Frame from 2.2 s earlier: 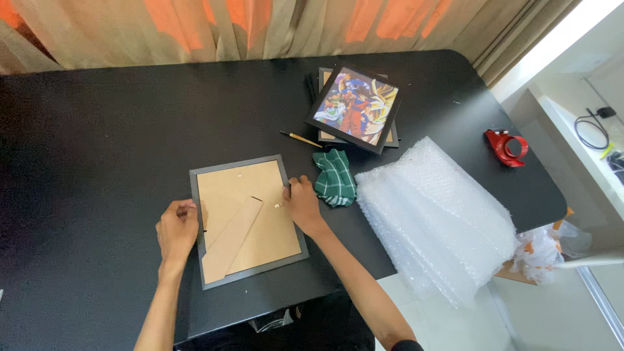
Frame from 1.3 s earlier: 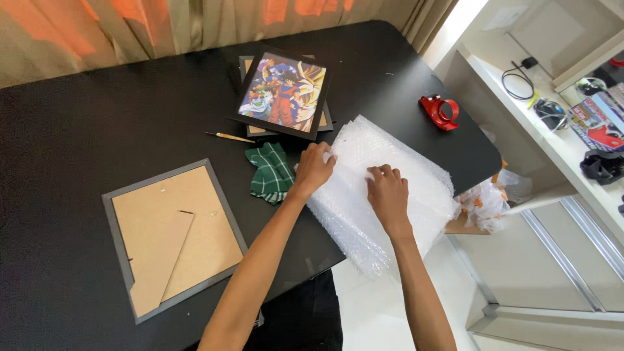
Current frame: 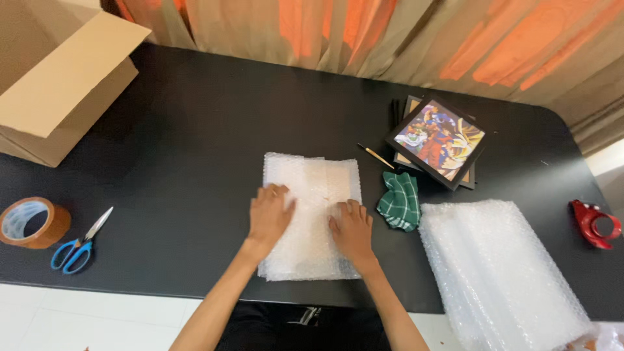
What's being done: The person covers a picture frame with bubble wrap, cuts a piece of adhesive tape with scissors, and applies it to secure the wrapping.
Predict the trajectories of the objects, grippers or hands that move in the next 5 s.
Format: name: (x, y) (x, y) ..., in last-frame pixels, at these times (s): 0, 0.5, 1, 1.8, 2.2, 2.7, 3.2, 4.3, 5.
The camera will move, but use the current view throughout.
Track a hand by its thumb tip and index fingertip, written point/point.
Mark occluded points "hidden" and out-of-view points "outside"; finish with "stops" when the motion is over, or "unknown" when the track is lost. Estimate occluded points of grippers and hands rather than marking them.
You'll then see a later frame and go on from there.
bubble wrap sheet: (311, 216) (312, 216) (313, 218) (299, 195) (315, 173) (298, 189) (306, 184) stops
left hand: (295, 203)/(286, 193) (300, 215)/(295, 208) (283, 197)/(283, 199) (195, 175)/(197, 175) (207, 182)/(206, 181) (190, 178)/(192, 175) (175, 167)/(174, 163) (252, 259)/(253, 246) (268, 235)/(266, 235)
right hand: (331, 219)/(338, 209) (313, 215)/(319, 216) (305, 215)/(325, 200) (412, 187)/(415, 180) (445, 185)/(419, 174) (372, 232)/(381, 190) (419, 205)/(425, 191) (365, 261)/(366, 244) (359, 243)/(363, 239)

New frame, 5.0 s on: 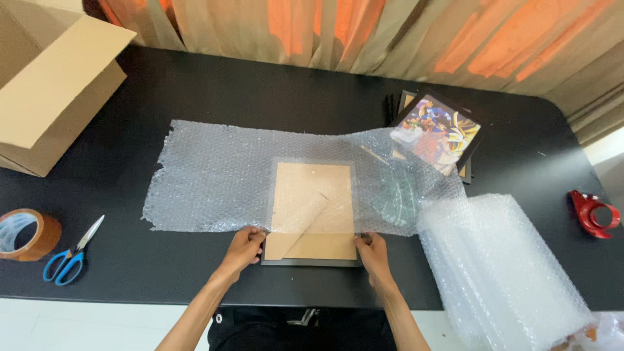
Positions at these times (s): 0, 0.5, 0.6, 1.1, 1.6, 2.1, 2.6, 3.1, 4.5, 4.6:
dark picture frame with easel back: (312, 211) (311, 228) (310, 241) (308, 311) (298, 209) (286, 172) (295, 175) (266, 185) stops
bubble wrap sheet: (304, 182) (304, 182) (304, 182) (304, 182) (304, 182) (304, 182) (299, 179) (268, 189) stops
left hand: (263, 235)/(261, 235) (271, 241)/(260, 254) (270, 255)/(262, 267) outside (250, 231)/(245, 239) (245, 185)/(239, 189) (257, 190)/(249, 192) (223, 201)/(216, 203) (231, 198)/(224, 195) (233, 201)/(226, 198)
right hand: (355, 240)/(359, 235) (352, 254)/(360, 257) (352, 264)/(361, 268) (361, 343)/(378, 339) (342, 237)/(355, 234) (324, 197)/(333, 195) (332, 200)/(342, 198) (306, 212)/(315, 209) (310, 211)/(320, 210) (312, 210)/(320, 209)

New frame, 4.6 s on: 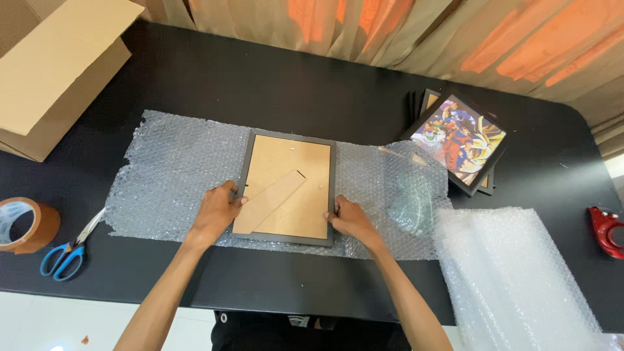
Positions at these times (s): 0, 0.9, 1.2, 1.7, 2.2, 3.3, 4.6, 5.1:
bubble wrap sheet: (281, 190) (281, 190) (281, 190) (281, 190) (281, 190) (330, 196) (351, 199) (351, 198)
left hand: (246, 202)/(237, 197) (240, 206)/(237, 200) (241, 207)/(238, 199) (242, 208)/(238, 199) (173, 189)/(174, 190) (282, 198)/(289, 185) (343, 224)/(348, 222) (329, 229)/(332, 228)
right hand: (327, 215)/(335, 215) (328, 218)/(338, 214) (326, 219)/(338, 214) (326, 214)/(338, 214) (325, 214)/(337, 214) (272, 158)/(281, 152) (347, 180)/(342, 166) (329, 197)/(321, 183)

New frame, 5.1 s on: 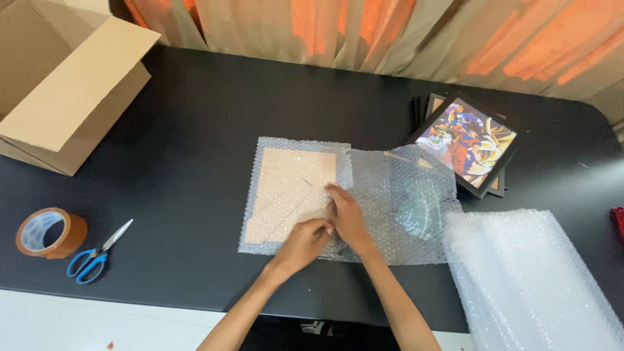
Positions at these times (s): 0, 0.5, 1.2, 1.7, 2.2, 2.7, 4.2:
dark picture frame with easel back: (294, 197) (294, 197) (295, 197) (295, 196) (260, 185) (262, 182) (308, 207)
bubble wrap sheet: (351, 203) (353, 205) (351, 204) (351, 202) (313, 204) (309, 208) (316, 212)
left hand: (329, 234)/(333, 233) (257, 201)/(246, 185) (255, 189)/(245, 179) (263, 178)/(255, 181) (237, 162)/(224, 160) (270, 155)/(254, 149) (282, 199)/(272, 184)
right hand: (332, 204)/(323, 190) (318, 206)/(325, 188) (330, 210)/(337, 196) (330, 209)/(335, 198) (287, 213)/(291, 204) (283, 202)/(281, 199) (343, 234)/(360, 222)

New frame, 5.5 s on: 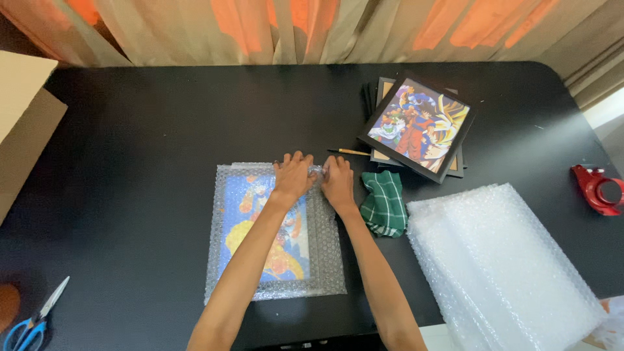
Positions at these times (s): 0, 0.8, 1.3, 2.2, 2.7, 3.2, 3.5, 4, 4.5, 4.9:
brown packing tape roll: (7, 306) (7, 306) (7, 306) (7, 306) outside (92, 230) (175, 202) (221, 218) (217, 220) (216, 227)
blue-handled scissors: (37, 320) (37, 320) (37, 320) (37, 320) (6, 340) (146, 260) (136, 262) stops
left hand: (314, 176)/(310, 165) (315, 210)/(314, 196) (299, 211)/(314, 198) outside outside (92, 256)/(79, 257) (171, 227)/(164, 233) (210, 234)/(209, 239) (206, 240)/(208, 242) (204, 247)/(205, 249)
right hand: (326, 173)/(328, 172) (336, 200)/(341, 204) (313, 212)/(314, 213) (79, 318)/(67, 310) outside (173, 260)/(182, 255) (208, 236)/(207, 234) (214, 239)/(215, 229) (218, 231)/(217, 233) (219, 232)/(221, 236)

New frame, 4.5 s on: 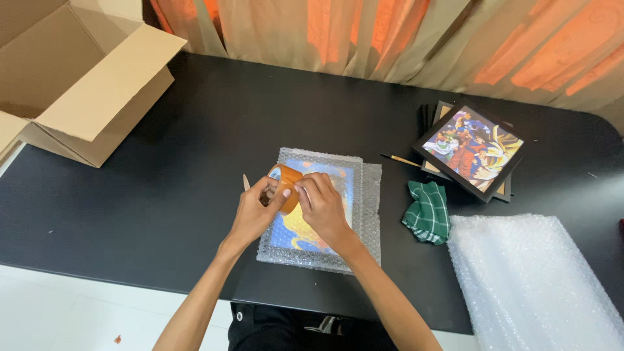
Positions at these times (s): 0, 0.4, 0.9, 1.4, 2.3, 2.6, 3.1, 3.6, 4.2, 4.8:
brown packing tape roll: (283, 188) (281, 195) (280, 200) (278, 198) (273, 224) (261, 227) (242, 233) (242, 235) (232, 227) (221, 223)
blue-handled scissors: (247, 183) (247, 183) (247, 183) (247, 183) (247, 183) (247, 183) (247, 183) (247, 183) (245, 196) (244, 188)
left hand: (288, 191)/(286, 195) (284, 196)/(282, 201) (280, 206)/(278, 209) (281, 203)/(277, 206) (267, 241)/(262, 238) (253, 250)/(248, 247) (235, 261)/(228, 253) (231, 212)/(230, 207) (218, 210)/(216, 211) (202, 208)/(202, 208)
right hand: (297, 187)/(297, 188) (298, 188)/(298, 192) (302, 185)/(301, 191) (289, 195)/(295, 190) (312, 175)/(313, 173) (295, 180)/(296, 179) (232, 203)/(242, 206) (235, 210)/(237, 202) (256, 209)/(260, 208) (250, 206)/(260, 200)

